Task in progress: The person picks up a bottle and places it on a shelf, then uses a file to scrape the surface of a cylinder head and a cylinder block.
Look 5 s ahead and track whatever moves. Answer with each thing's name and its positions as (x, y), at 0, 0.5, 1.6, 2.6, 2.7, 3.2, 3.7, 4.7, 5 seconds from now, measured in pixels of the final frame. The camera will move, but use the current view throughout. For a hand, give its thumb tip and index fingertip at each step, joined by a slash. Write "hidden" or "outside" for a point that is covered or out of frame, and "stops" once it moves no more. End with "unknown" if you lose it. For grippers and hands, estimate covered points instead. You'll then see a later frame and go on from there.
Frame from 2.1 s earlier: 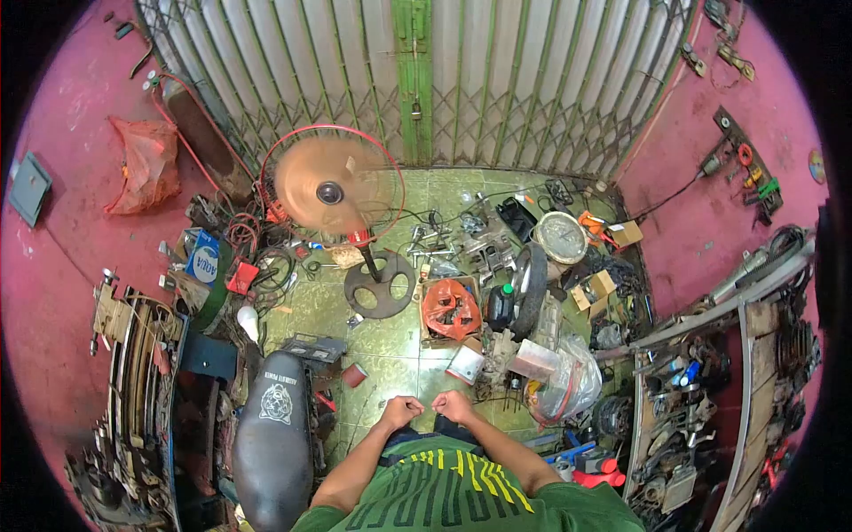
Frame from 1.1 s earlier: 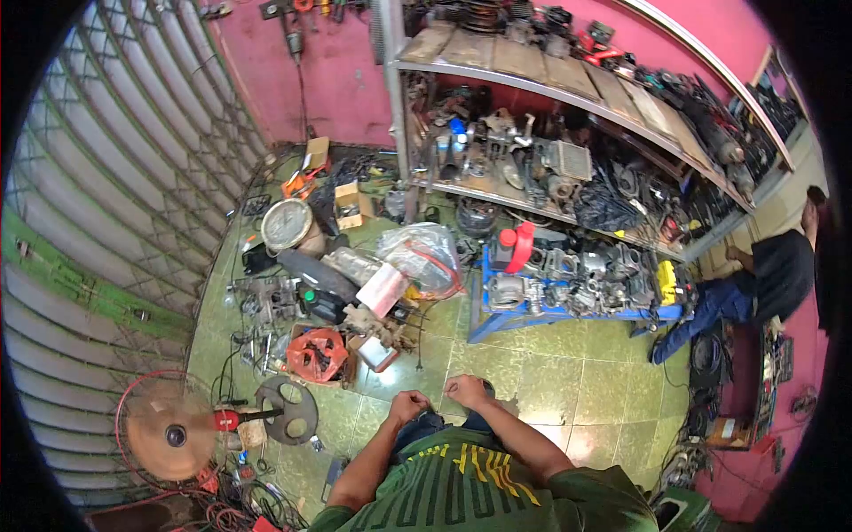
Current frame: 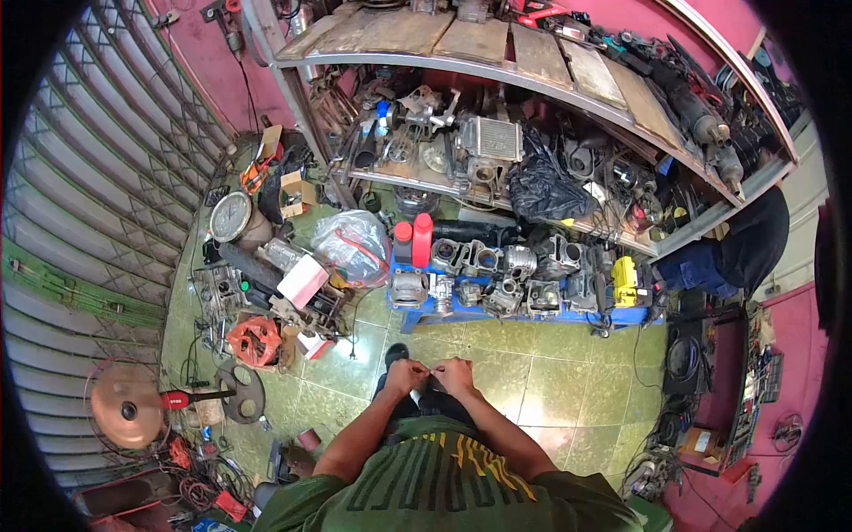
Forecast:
red plastic oil bottle: (422, 242) (422, 242) (422, 239) (423, 240) (424, 240) (427, 223) (428, 188) (418, 108) (375, 82)
left hand: (427, 375)/(426, 372) (417, 315)/(417, 310) (419, 236)/(418, 212) (422, 236)/(420, 217) (423, 235)/(421, 217) (424, 218)/(423, 201) (424, 186)/(423, 164) (411, 106)/(410, 80) (366, 82)/(364, 56)
right hand: (430, 372)/(432, 369) (421, 317)/(421, 312) (422, 237)/(431, 214) (427, 236)/(429, 219) (428, 236)/(430, 219) (430, 222)/(433, 204) (432, 188)/(435, 167) (424, 108)/(424, 83) (385, 81)/(381, 55)

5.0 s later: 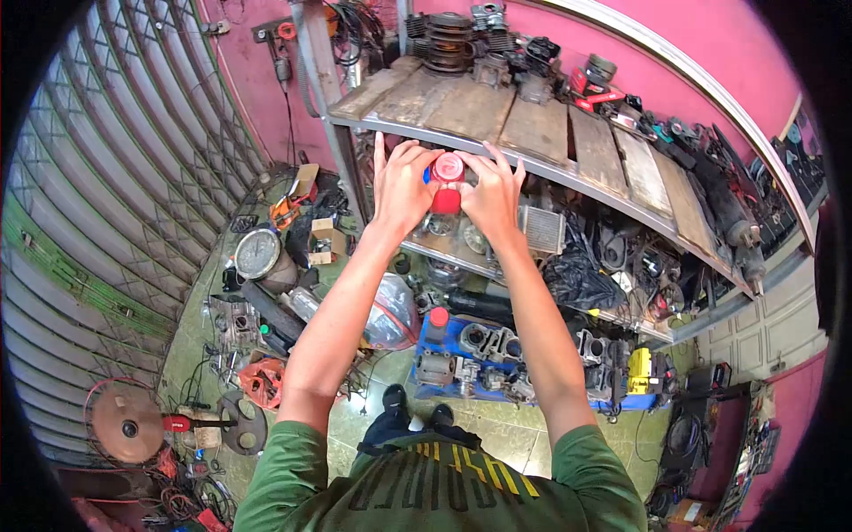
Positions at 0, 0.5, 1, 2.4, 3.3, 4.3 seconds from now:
red plastic oil bottle: (447, 185) (345, 117) (324, 88) (319, 77) (327, 75) (326, 78)
left hand: (438, 183)/(441, 154) (337, 117)/(335, 88) (318, 85)/(316, 60) (313, 59)/(314, 36) (325, 49)/(320, 38) (322, 59)/(323, 49)
right hand: (457, 184)/(457, 154) (357, 114)/(351, 87) (338, 82)/(333, 59) (324, 60)/(333, 38) (330, 47)/(342, 31) (333, 58)/(331, 48)

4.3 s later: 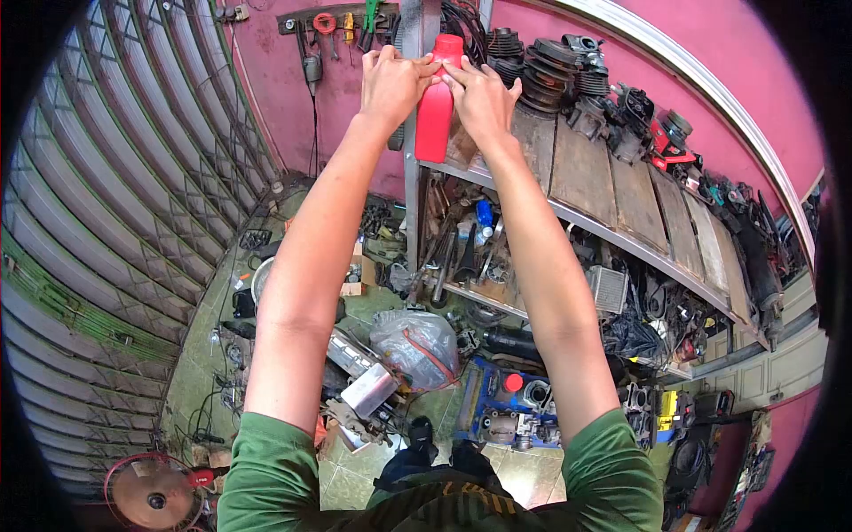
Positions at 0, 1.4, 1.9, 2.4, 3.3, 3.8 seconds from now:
left hand: (435, 79)/(435, 62) (427, 117)/(438, 68) (429, 119)/(438, 71) (427, 116)/(436, 74) (428, 116)/(442, 75) (432, 122)/(439, 80)
right hand: (450, 81)/(445, 64) (441, 104)/(443, 75) (442, 113)/(443, 75) stops

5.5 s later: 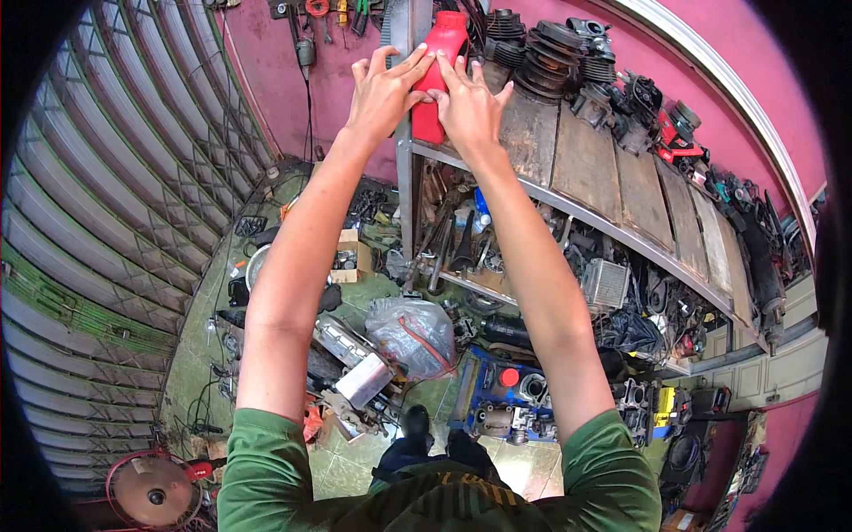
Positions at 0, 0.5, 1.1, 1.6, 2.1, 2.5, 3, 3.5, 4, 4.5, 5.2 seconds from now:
red plastic oil bottle: (435, 80) (437, 78) (438, 109) stops
gray finned cylinder head: (494, 419) (494, 419) (494, 419) (494, 419) (494, 419) (494, 419) (494, 419) (496, 420) (495, 418) (501, 435) (602, 386)
left hand: (424, 94)/(435, 55) (422, 94)/(437, 55) (462, 176)/(463, 170) (493, 361)/(495, 359) (534, 415)/(534, 413) (526, 433)/(528, 431) (497, 449)/(497, 428) (492, 433)/(497, 404) (486, 433)/(492, 403) (492, 451)/(500, 415) (587, 410)/(609, 362)
right hand: (434, 91)/(441, 55) (440, 94)/(448, 55) (484, 183)/(476, 170) (503, 367)/(502, 363) (540, 419)/(539, 414) (535, 442)/(535, 432) (512, 450)/(516, 425) (496, 435)/(504, 405) (498, 434)/(502, 407) (506, 450)/(510, 420) (605, 411)/(623, 367)

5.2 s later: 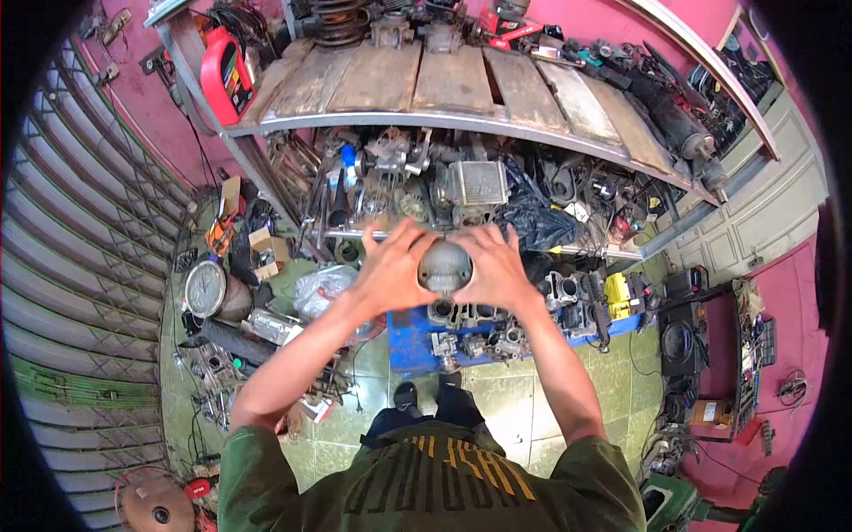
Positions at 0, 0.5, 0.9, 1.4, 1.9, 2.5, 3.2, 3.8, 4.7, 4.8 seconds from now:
gray finned cylinder head: (445, 267) (477, 107) (468, 77) (462, 82) (473, 86) (464, 81) stops
dark-handled wire brush: (599, 313) (599, 313) (599, 313) (599, 313) (599, 313) (599, 313) (599, 313) (594, 299) (591, 251) (590, 243)
left hand: (434, 297)/(432, 237) (471, 136)/(470, 81) (472, 84)/(460, 47) (463, 75)/(460, 53) (473, 64)/(476, 52) (585, 270)/(584, 269) (596, 322)/(598, 318) (598, 318)/(598, 314) (593, 275)/(594, 268) (590, 269)/(592, 263)
right hand: (460, 295)/(455, 239) (502, 129)/(494, 82) (487, 82)/(476, 47) (474, 79)/(471, 56) (489, 69)/(487, 55) (586, 275)/(588, 272) (598, 325)/(600, 321) (599, 321)/(600, 320) (586, 288)/(593, 283) (584, 282)/(590, 276)

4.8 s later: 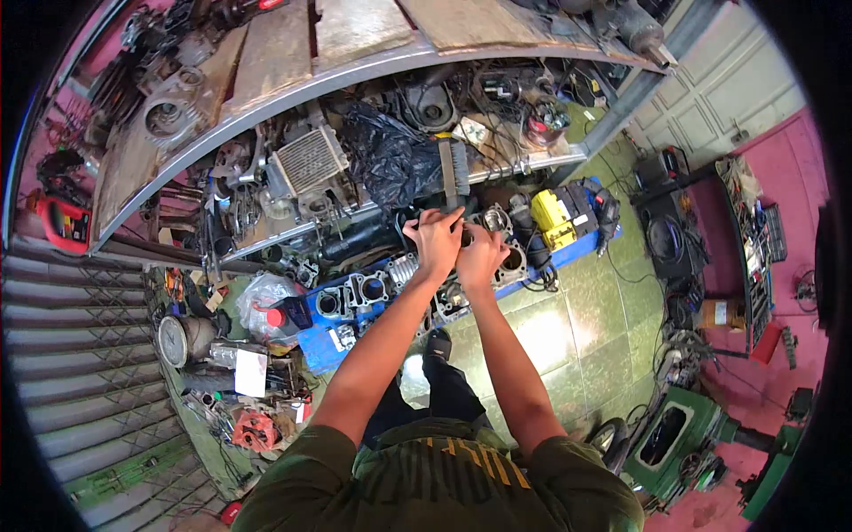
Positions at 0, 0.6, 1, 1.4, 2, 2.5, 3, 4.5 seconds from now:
gray finned cylinder head: (173, 116) (173, 116) (173, 116) (173, 116) (173, 116) (173, 116) (173, 113) (149, 120)
dark-handled wire brush: (454, 184) (373, 169) (282, 175) (232, 177) (152, 181) (138, 134) (146, 94) (124, 115)
left hand: (459, 222)/(460, 211) (397, 203)/(378, 181) (321, 197)/(306, 195) (278, 200)/(263, 198) (191, 207)/(174, 192) (165, 169)/(156, 160) (161, 122)/(151, 106) (157, 142)/(138, 123)
right hand: (459, 239)/(466, 228) (400, 218)/(406, 207) (331, 225)/(331, 206) (291, 216)/(291, 208) (198, 223)/(190, 206) (174, 178)/(173, 162) (179, 127)/(179, 104) (162, 150)/(150, 118)

